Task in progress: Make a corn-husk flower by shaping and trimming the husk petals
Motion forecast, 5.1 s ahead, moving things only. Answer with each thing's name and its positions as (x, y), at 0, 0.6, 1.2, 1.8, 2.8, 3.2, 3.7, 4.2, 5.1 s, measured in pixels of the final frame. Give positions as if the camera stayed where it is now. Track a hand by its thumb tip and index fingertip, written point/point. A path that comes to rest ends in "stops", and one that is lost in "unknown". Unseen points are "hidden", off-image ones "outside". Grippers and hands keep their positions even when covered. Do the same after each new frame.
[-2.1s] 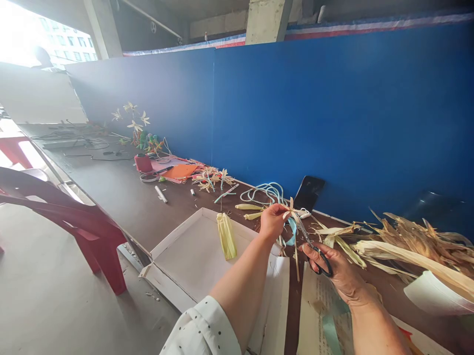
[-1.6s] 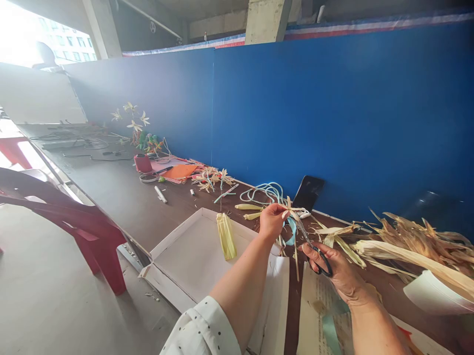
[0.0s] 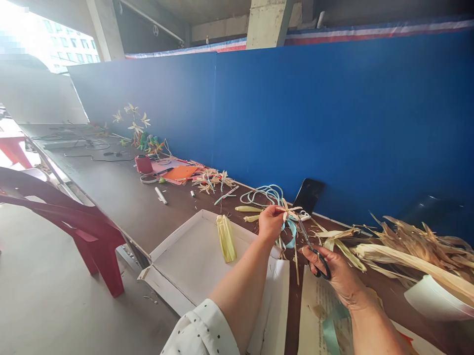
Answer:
corn-husk flower: (289, 212) (288, 213) (292, 214) (288, 211) (289, 211) (289, 211) (289, 211) (288, 212) (300, 219)
black-handled scissors: (313, 250) (313, 250) (318, 248) (316, 250) (317, 250) (317, 250) (317, 249) (317, 249) (321, 246)
left hand: (291, 212)/(287, 211) (290, 212)/(285, 212) (294, 215)/(289, 216) (293, 213)/(288, 212) (295, 213)/(289, 212) (294, 212)/(289, 212) (293, 212)/(288, 211) (292, 211)/(288, 211) (301, 222)/(295, 219)
right hand: (303, 250)/(303, 256) (305, 248)/(303, 251) (308, 245)/(308, 251) (307, 247)/(305, 253) (307, 247)/(306, 253) (307, 247)/(307, 253) (307, 246)/(311, 258) (309, 245)/(308, 253) (312, 242)/(310, 247)

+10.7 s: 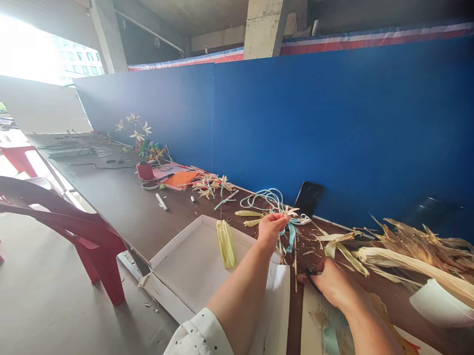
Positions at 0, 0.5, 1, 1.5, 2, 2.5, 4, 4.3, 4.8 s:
corn-husk flower: (290, 212) (293, 216) (296, 218) (306, 222) (317, 234) (319, 233) (324, 236) stops
left hand: (292, 216)/(288, 219) (297, 217)/(291, 221) (299, 219)/(293, 221) (307, 227)/(300, 227) (320, 238)/(307, 235) (321, 237)/(315, 236) (309, 221)/(311, 221) (324, 236)/(318, 229) (322, 240)/(318, 224)

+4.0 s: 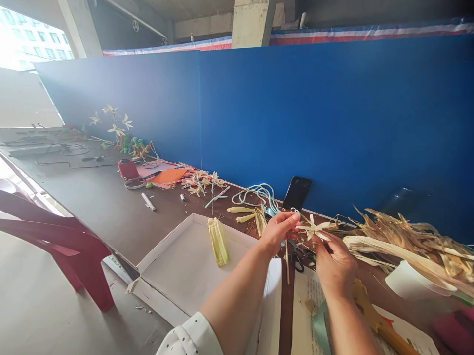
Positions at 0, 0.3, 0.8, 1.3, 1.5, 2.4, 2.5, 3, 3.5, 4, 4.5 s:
left hand: (298, 215)/(301, 215) (312, 229)/(307, 222) (311, 233)/(307, 217) (307, 227)/(305, 219) (310, 226)/(307, 221) (315, 235)/(306, 220) (314, 235)/(306, 220) (317, 237)/(311, 221) (318, 236)/(311, 220) (304, 230)/(303, 222) (311, 233)/(311, 229)

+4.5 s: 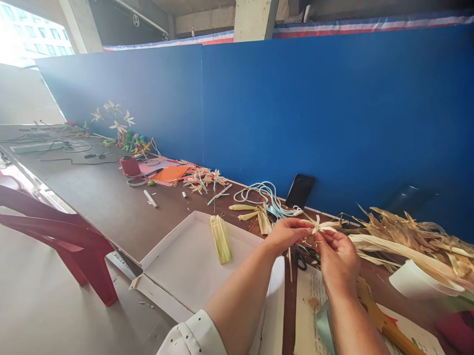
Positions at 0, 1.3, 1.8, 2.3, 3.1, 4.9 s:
corn-husk flower: (318, 227) (323, 226) (325, 227) (321, 225) (311, 224) (317, 246)
left hand: (315, 231)/(314, 228) (317, 234)/(324, 227) (317, 235)/(324, 228) (321, 231)/(316, 224) (319, 229)/(308, 227) (322, 256)/(313, 249)
right hand: (314, 229)/(322, 228) (323, 230)/(326, 227) (325, 230)/(326, 228) (318, 230)/(319, 227) stops

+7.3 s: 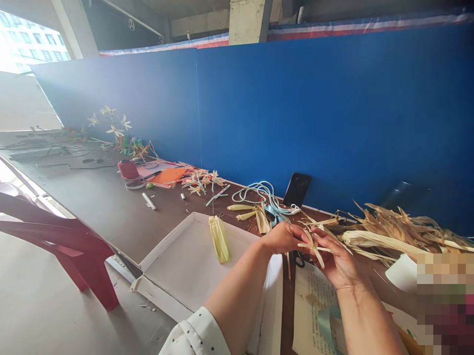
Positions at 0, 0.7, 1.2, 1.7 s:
corn-husk flower: (314, 247) (286, 209) (291, 211) (307, 221)
left hand: (319, 257)/(312, 249) (288, 209)/(284, 213) (297, 214)/(290, 216) (315, 228)/(308, 226)

